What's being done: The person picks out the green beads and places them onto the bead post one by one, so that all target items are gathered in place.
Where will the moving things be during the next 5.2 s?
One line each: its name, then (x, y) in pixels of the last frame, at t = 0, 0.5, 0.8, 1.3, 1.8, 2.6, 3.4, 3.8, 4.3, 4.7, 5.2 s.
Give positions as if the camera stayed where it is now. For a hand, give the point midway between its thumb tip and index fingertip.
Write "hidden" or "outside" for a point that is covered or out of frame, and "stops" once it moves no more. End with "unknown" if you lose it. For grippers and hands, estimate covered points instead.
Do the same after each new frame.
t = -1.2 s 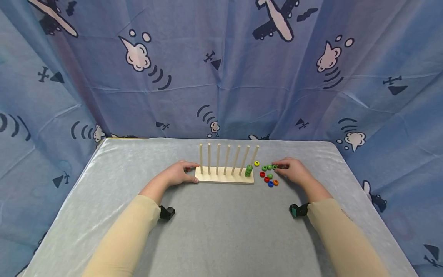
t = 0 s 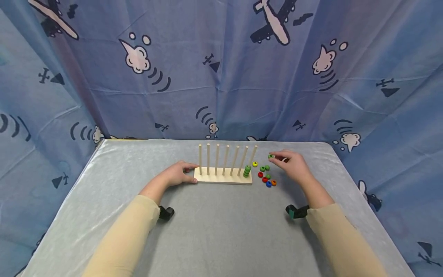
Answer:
green bead: (271, 157) (265, 148) (262, 146) (257, 145) (256, 145) (254, 151) (248, 165) stops
right hand: (276, 156) (271, 148) (269, 146) (263, 145) (262, 146) (260, 153) (256, 166) (256, 166) (263, 163) (273, 162) (274, 166)

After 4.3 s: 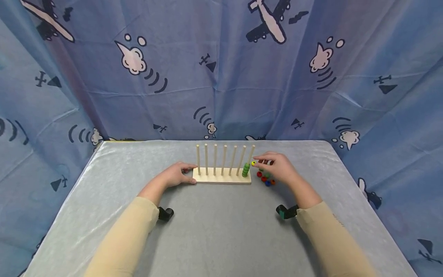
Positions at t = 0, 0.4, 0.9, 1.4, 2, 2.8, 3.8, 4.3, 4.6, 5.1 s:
green bead: (266, 167) (266, 167) (266, 167) (265, 166) (267, 165) (269, 158) (261, 145) (255, 146) stops
right hand: (261, 163) (271, 161) (273, 165) (272, 167) (274, 166) (276, 158) (268, 145) (263, 146) stops

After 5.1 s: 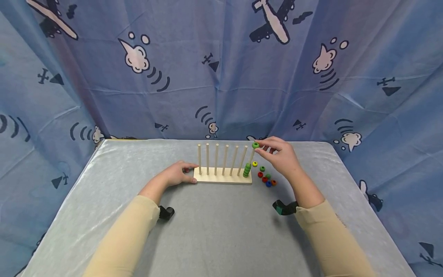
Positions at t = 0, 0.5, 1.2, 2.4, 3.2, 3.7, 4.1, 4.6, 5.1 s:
green bead: (255, 145) (255, 147) (253, 151) (249, 163) stops
right hand: (262, 146) (261, 148) (260, 152) (256, 164) (268, 164) (275, 174) (274, 174) (275, 175) (277, 172)

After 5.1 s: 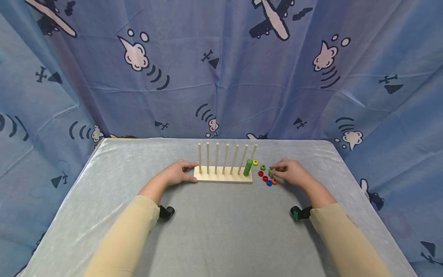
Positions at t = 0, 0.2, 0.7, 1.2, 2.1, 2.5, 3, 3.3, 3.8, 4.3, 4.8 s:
green bead: (272, 171) (272, 167) (269, 158) (265, 149) (257, 143) (256, 145) (255, 148) (253, 151) (251, 157) stops
right hand: (277, 171) (278, 167) (275, 158) (272, 150) (264, 144) (262, 145) (261, 149) (260, 152) (258, 157) (257, 158) (261, 157)

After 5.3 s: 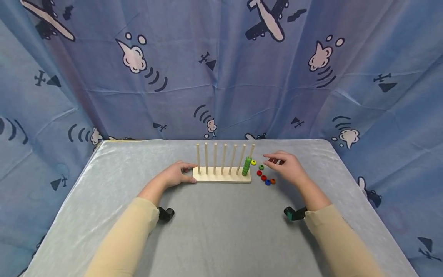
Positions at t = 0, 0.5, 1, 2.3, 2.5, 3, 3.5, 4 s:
green bead: (261, 167) (261, 167) (262, 167) (263, 156) (263, 151) (261, 142) (258, 142) (253, 144)
right hand: (270, 159) (272, 165) (268, 167) (269, 156) (270, 152) (267, 143) (265, 143) (260, 144)

